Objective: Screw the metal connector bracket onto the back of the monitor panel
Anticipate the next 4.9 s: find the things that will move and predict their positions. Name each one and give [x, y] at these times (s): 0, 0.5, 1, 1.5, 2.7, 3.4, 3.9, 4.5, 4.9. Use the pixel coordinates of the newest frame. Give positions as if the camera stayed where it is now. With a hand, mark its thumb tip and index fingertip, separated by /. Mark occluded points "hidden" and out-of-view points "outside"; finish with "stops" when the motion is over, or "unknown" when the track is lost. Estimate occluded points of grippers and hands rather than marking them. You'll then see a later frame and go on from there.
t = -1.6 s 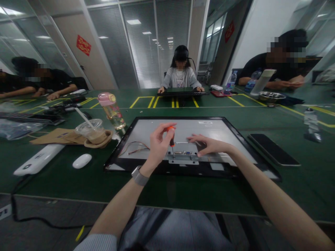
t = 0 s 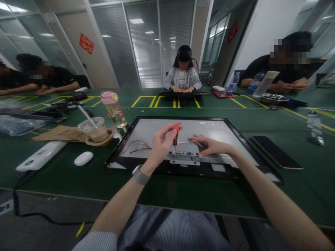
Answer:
left hand: [176, 130]/[181, 123] [172, 129]/[181, 124] [174, 129]/[182, 126] [180, 131]/[180, 131] [167, 124]/[175, 125] [175, 127]/[178, 128] [176, 127]/[178, 131] [170, 125]/[175, 128] [174, 127]/[175, 130]

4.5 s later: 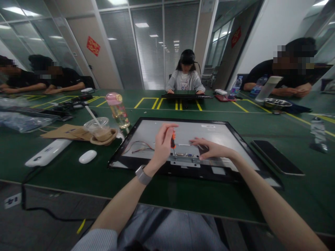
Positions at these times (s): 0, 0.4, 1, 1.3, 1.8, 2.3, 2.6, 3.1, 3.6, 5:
left hand: [172, 127]/[177, 130] [176, 129]/[177, 132] [171, 127]/[177, 131] [175, 128]/[177, 131] [175, 129]/[178, 134] [171, 130]/[181, 129] [180, 133]/[183, 132] [180, 133]/[183, 132] [177, 131]/[182, 130] [174, 128]/[179, 130]

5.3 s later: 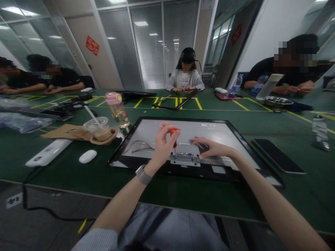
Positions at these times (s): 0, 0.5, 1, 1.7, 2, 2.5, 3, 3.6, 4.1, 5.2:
orange and black screwdriver: [174, 141] [174, 142] [174, 138] [185, 143] [186, 143] [188, 145] [191, 145] [192, 141] [189, 142] [187, 142]
left hand: [177, 129]/[179, 131] [177, 130]/[181, 130] [178, 135]/[182, 125] [186, 138]/[180, 129] [187, 139]/[182, 130] [191, 143]/[186, 132] [197, 145]/[196, 134] [196, 134]/[196, 130] [189, 135]/[193, 132] [184, 132]/[192, 127]

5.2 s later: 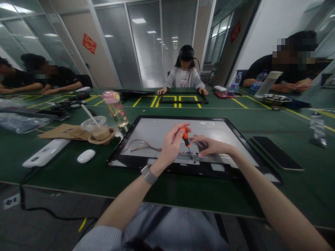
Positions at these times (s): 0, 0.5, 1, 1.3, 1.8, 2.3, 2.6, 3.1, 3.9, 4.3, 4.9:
left hand: [183, 130]/[190, 125] [187, 131]/[192, 130] [184, 130]/[191, 127] [188, 133]/[191, 127] [188, 133]/[192, 128] [187, 132]/[192, 127] [187, 132]/[194, 130] [185, 130]/[193, 127] [187, 131]/[194, 127] [190, 132]/[193, 129] [183, 128]/[191, 127]

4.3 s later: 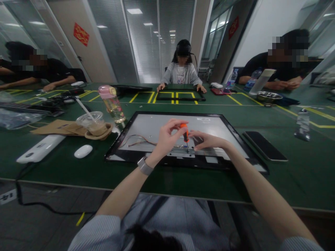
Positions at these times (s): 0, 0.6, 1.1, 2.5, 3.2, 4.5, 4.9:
left hand: [186, 127]/[189, 123] [180, 123]/[188, 122] [182, 125]/[190, 122] stops

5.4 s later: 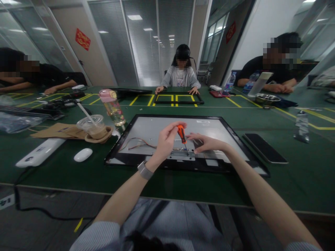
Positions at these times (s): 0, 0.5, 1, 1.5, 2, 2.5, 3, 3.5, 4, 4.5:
left hand: [179, 127]/[186, 125] [180, 128]/[187, 123] [180, 127]/[188, 125] [178, 127]/[187, 122] [186, 131]/[186, 132] [176, 125]/[184, 122] [177, 126]/[186, 123] [180, 128]/[187, 124] [185, 131]/[188, 127] [181, 128]/[187, 125]

